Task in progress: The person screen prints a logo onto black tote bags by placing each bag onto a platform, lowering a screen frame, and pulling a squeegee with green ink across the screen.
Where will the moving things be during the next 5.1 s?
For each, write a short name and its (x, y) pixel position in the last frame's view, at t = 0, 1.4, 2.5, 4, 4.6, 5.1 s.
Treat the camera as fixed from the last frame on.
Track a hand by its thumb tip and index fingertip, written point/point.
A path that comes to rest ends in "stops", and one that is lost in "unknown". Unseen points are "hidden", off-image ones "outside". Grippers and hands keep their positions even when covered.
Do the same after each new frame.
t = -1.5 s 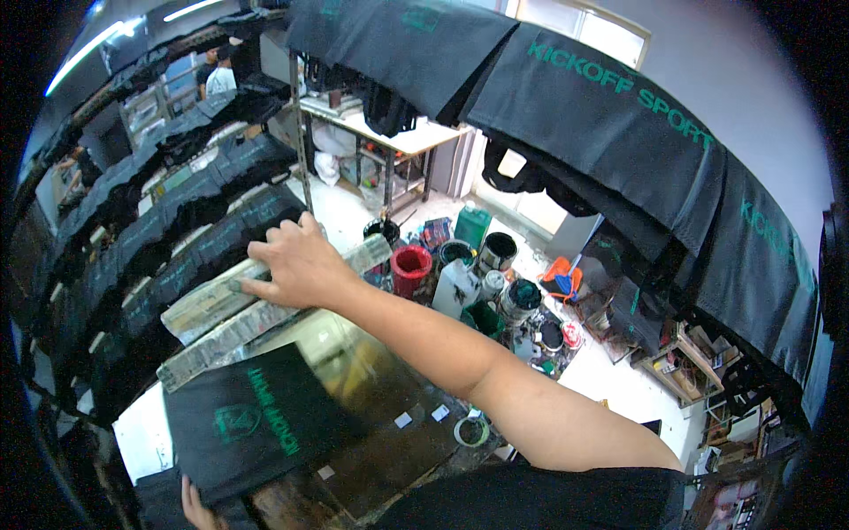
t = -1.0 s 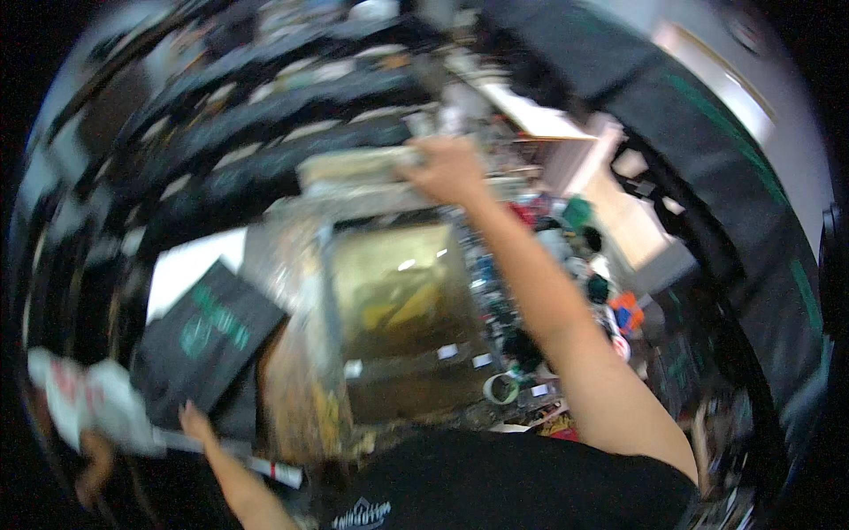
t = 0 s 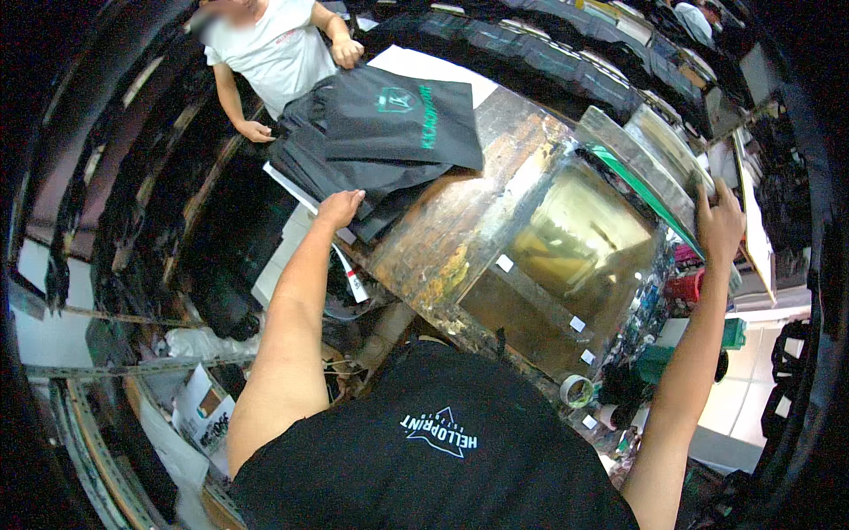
wooden screen printing frame: (643, 185) (647, 184) (652, 196) (579, 246) (568, 255) (581, 247)
wooden squeegee: (670, 150) (669, 149) (677, 155) (561, 263) (603, 186) (613, 180)
black tote bag: (378, 183) (436, 135) (577, 245) (521, 170) stops
left hand: (363, 195)/(356, 197) (437, 195)/(436, 174) (570, 342)/(590, 300) (478, 233)/(479, 253) (479, 246)/(476, 285) (605, 183)/(597, 162)
right hand: (700, 184)/(714, 179) (693, 177)/(709, 179) (701, 165)/(710, 186) (585, 293)/(592, 272) (622, 212)/(629, 188) (630, 201)/(630, 189)

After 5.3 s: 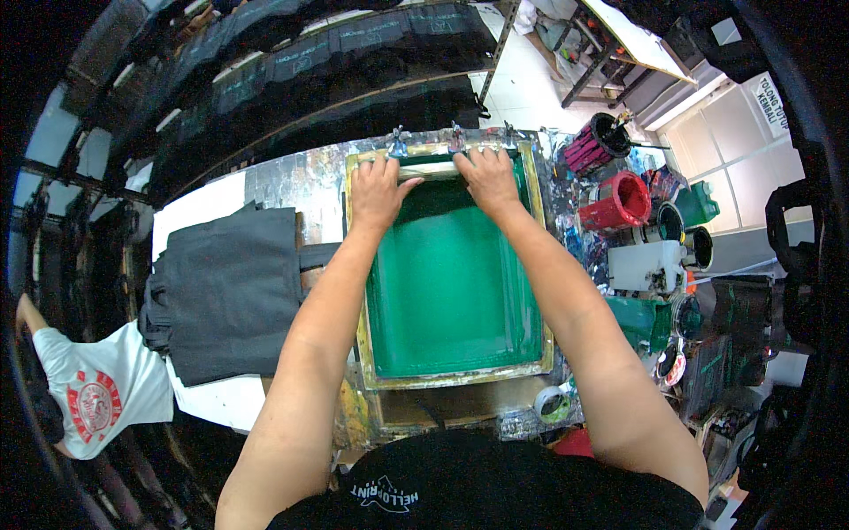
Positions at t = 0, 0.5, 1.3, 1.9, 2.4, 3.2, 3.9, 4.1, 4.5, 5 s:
wooden screen printing frame: (451, 268) (451, 268) (450, 263) (471, 289) (453, 217) (434, 203) (471, 207) (441, 221) (466, 220) (465, 212)
wooden squeegee: (427, 170) (441, 295) (443, 356) (433, 303) (408, 188) (378, 172) (422, 170) (382, 193) (414, 190) (407, 187)
black tote bag: (320, 254) (320, 254) (320, 254) (320, 254) (446, 266) (216, 330) (64, 417) (64, 417) (64, 417) hidden
black tote bag: (228, 294) (228, 294) (228, 294) (228, 294) (228, 294) (231, 289) (234, 286) (213, 298) (334, 273) (452, 261)
left hand: (419, 181)/(391, 173) (427, 306)/(401, 300) (388, 373)/(356, 347) (326, 335)/(271, 304) (375, 321)/(357, 323) (178, 400)/(179, 400) (293, 327)/(276, 310) (245, 332)/(244, 321) (427, 352)/(395, 310) (514, 376)/(505, 322)
right hand: (469, 172)/(459, 158) (480, 292)/(473, 282) (486, 359)/(472, 346) (482, 306)/(526, 263) (484, 185)/(534, 122) (472, 166)/(528, 126) (513, 176)/(559, 135) (476, 193)/(527, 145) (490, 196)/(545, 149) (481, 163)/(558, 137)

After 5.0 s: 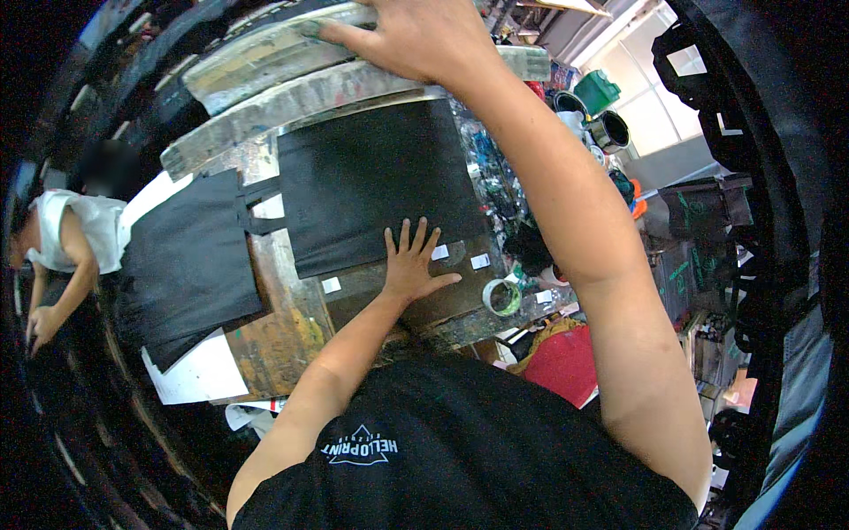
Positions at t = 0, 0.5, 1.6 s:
wooden screen printing frame: (345, 93) (346, 108) (375, 186)
wooden squeegee: (285, 56) (286, 71) (358, 208)
black tote bag: (375, 183) (376, 190) (263, 202)
left hand: (457, 279)/(436, 229) (461, 282)/(437, 232) (288, 305)/(321, 291)
right hand: (312, 22)/(381, 16) (316, 33)/(391, 21) (406, 207)/(389, 183)

